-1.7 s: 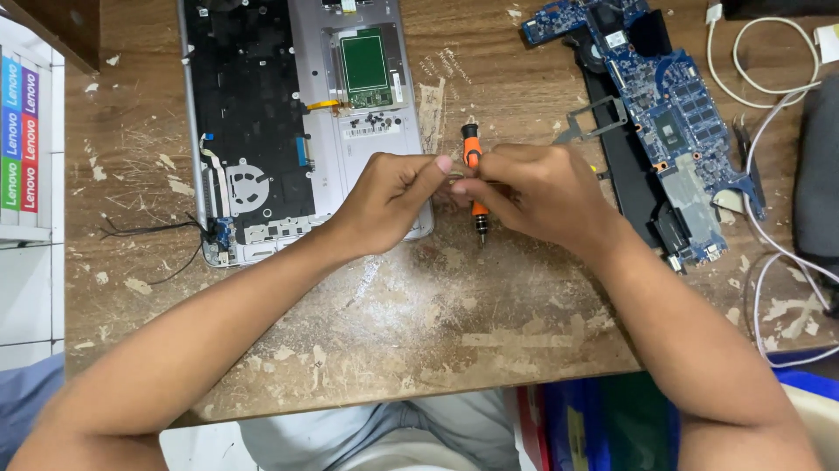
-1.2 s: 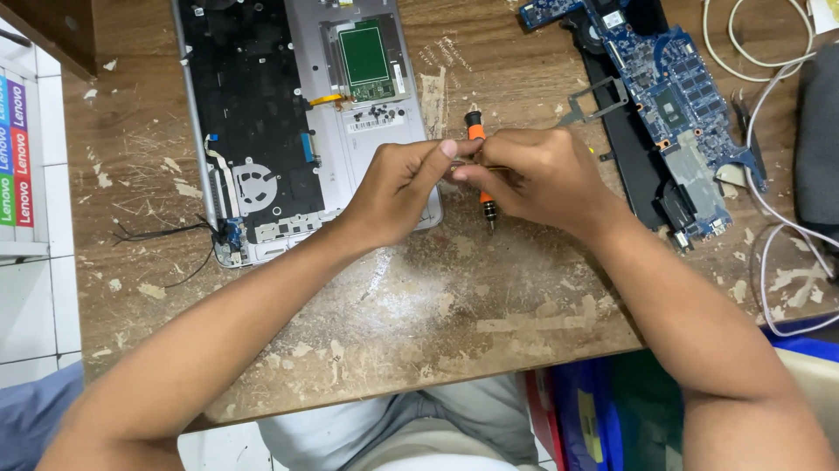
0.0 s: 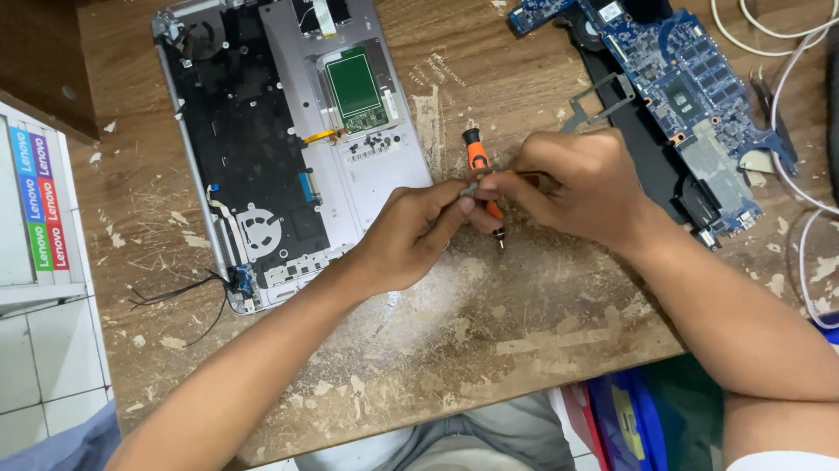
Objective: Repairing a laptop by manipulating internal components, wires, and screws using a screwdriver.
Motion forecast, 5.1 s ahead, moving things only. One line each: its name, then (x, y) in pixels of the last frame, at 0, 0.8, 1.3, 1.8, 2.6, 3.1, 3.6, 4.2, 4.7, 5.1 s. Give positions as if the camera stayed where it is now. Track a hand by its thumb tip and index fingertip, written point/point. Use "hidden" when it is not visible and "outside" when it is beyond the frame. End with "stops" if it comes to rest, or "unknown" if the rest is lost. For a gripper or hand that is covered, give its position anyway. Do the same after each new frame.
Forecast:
small grey metal bracket: (468, 191) (464, 193) (461, 207) (457, 195) (451, 175) (450, 185) (454, 187) stops
yellow-handled pry tool with metal blade: (527, 174) (523, 179) (517, 195) (517, 192) (496, 138) (532, 198) stops
left hand: (469, 199)/(495, 207) (469, 205)/(496, 185) (485, 222)/(479, 202) (464, 180)/(487, 200) (434, 163)/(462, 175) (433, 168)/(445, 198) (426, 170)/(442, 187) (402, 177)/(423, 195) (413, 176)/(430, 196) (454, 212)/(442, 216)
right hand: (484, 172)/(521, 178) (481, 181)/(515, 192) (477, 199)/(504, 212) (478, 201)/(505, 207) (498, 139)/(513, 158) (495, 158)/(509, 149) (470, 194)/(467, 178) (471, 189)/(471, 186) stops

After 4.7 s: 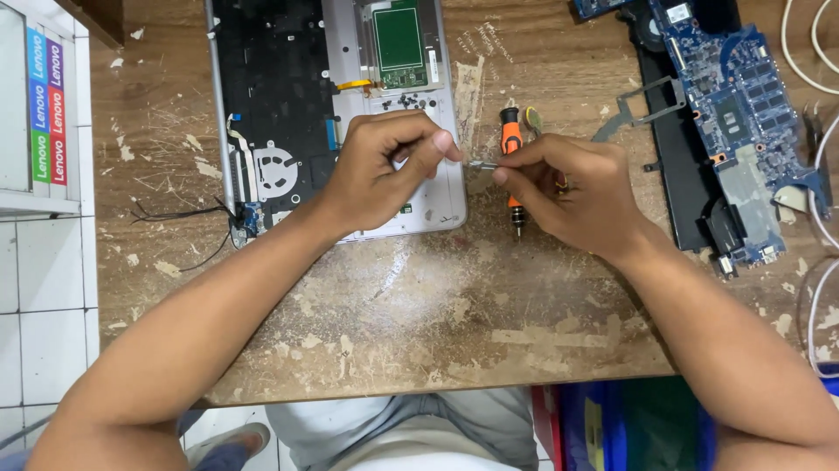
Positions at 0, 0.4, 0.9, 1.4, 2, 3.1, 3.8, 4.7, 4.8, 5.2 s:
yellow-handled pry tool with metal blade: (560, 184) (560, 184) (560, 184) (560, 184) (560, 184) (560, 184) (566, 208) (542, 167) (523, 157) (521, 134)
left hand: (448, 135)/(459, 161) (480, 184)/(466, 186) (480, 194)/(461, 217) (479, 196)/(463, 219) (484, 198)/(472, 215) (493, 188)/(491, 168) (465, 168)/(468, 160) (475, 171)/(485, 166) (474, 169)/(484, 163) (474, 166)/(481, 157)
right hand: (500, 165)/(499, 166) (503, 167)/(501, 163) (500, 167)/(507, 165) (500, 160)/(510, 164) (499, 174)/(504, 170) (506, 168)/(507, 170) (534, 154)/(545, 141) (512, 161)/(504, 162) (517, 156)/(505, 159) (526, 140)/(516, 135)

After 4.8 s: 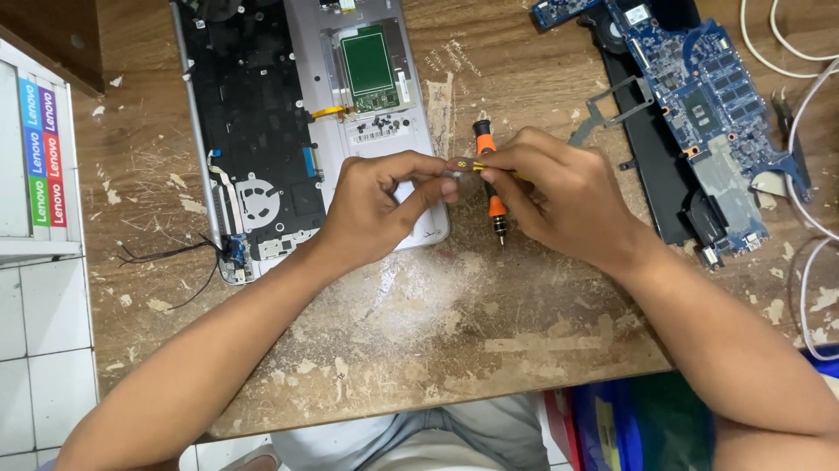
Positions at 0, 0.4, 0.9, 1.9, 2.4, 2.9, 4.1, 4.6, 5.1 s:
small grey metal bracket: (452, 175) (455, 169) (449, 168) (327, 152) (326, 157) (331, 158) hidden (300, 170) (305, 166)
yellow-handled pry tool with metal blade: (496, 170) (491, 148) (506, 139) (410, 204) (370, 225) (372, 211) (428, 174) (373, 197) (372, 204)
left hand: (449, 185)/(459, 179) (448, 183)/(454, 173) (443, 179)/(449, 170) (307, 156)/(336, 148) (309, 157)/(337, 152) (320, 162)/(336, 158) (355, 208)/(386, 203) (286, 181)/(312, 163) (293, 170)/(313, 165)
right hand: (490, 169)/(479, 172) (498, 152)/(487, 149) (505, 142)/(499, 138) (405, 210)/(379, 218) (402, 223)/(376, 229) (400, 200)/(366, 209) (420, 192)/(422, 200) (403, 193)/(387, 200) (401, 203)/(382, 208)

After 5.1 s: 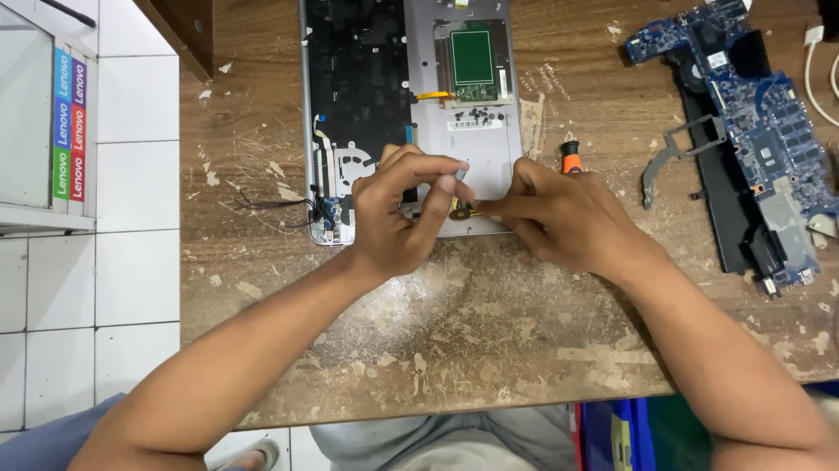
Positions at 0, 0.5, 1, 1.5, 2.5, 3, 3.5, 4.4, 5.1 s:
yellow-handled pry tool with metal blade: (475, 212) (491, 210) (483, 203) (482, 200) (471, 197) (483, 209) (490, 212) (471, 200) (475, 195)
right hand: (508, 214)/(487, 216) (520, 209)/(503, 212) (515, 204)/(493, 205) (512, 201)/(493, 202) (505, 200)/(482, 203) (520, 211)/(500, 213) (520, 214)/(504, 215) (504, 198)/(486, 204) (508, 197)/(491, 201)

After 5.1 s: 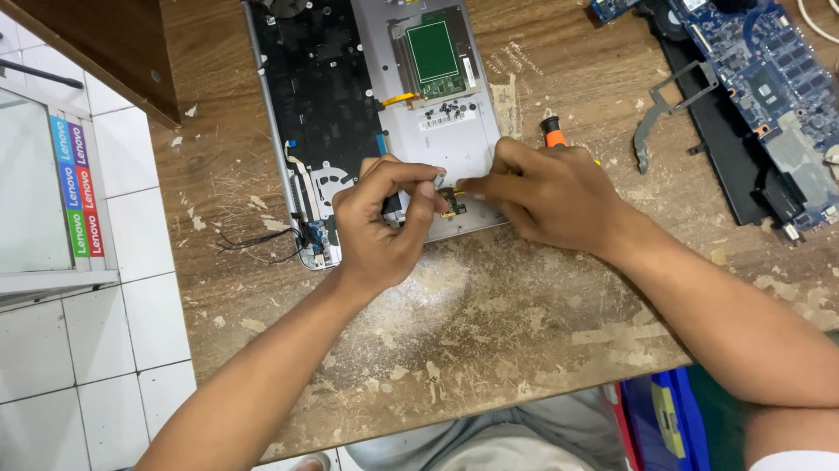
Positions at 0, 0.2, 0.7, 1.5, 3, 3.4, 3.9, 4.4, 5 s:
yellow-handled pry tool with metal blade: (459, 192) (456, 198) (461, 212) (480, 208) (469, 210) (474, 181) (457, 198) (464, 209) (462, 208)
right hand: (494, 189)/(477, 195) (493, 192)/(474, 200) (498, 209)/(482, 216) (512, 210)/(503, 213) (499, 211)/(488, 215) (502, 186)/(490, 186) (485, 196)/(480, 204) (487, 208)/(485, 213) (489, 212)/(488, 216)

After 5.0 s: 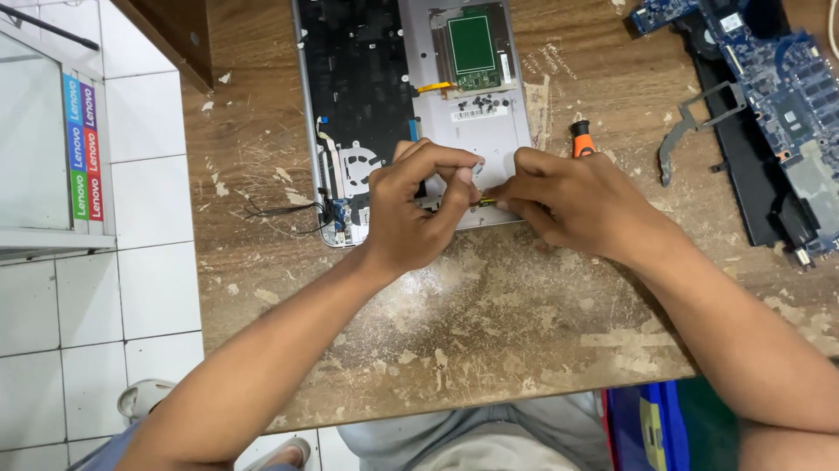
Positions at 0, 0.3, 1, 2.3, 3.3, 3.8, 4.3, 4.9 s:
yellow-handled pry tool with metal blade: (486, 200) (490, 191) (487, 189) (493, 201) (485, 205) (480, 189) (482, 189) (488, 183)
right hand: (513, 206)/(511, 210) (506, 195)/(496, 195) (511, 194)/(506, 196) (518, 206)/(517, 211) (508, 209)/(516, 218) (511, 183)/(512, 198) (510, 190)/(514, 205) (515, 190)/(515, 195)

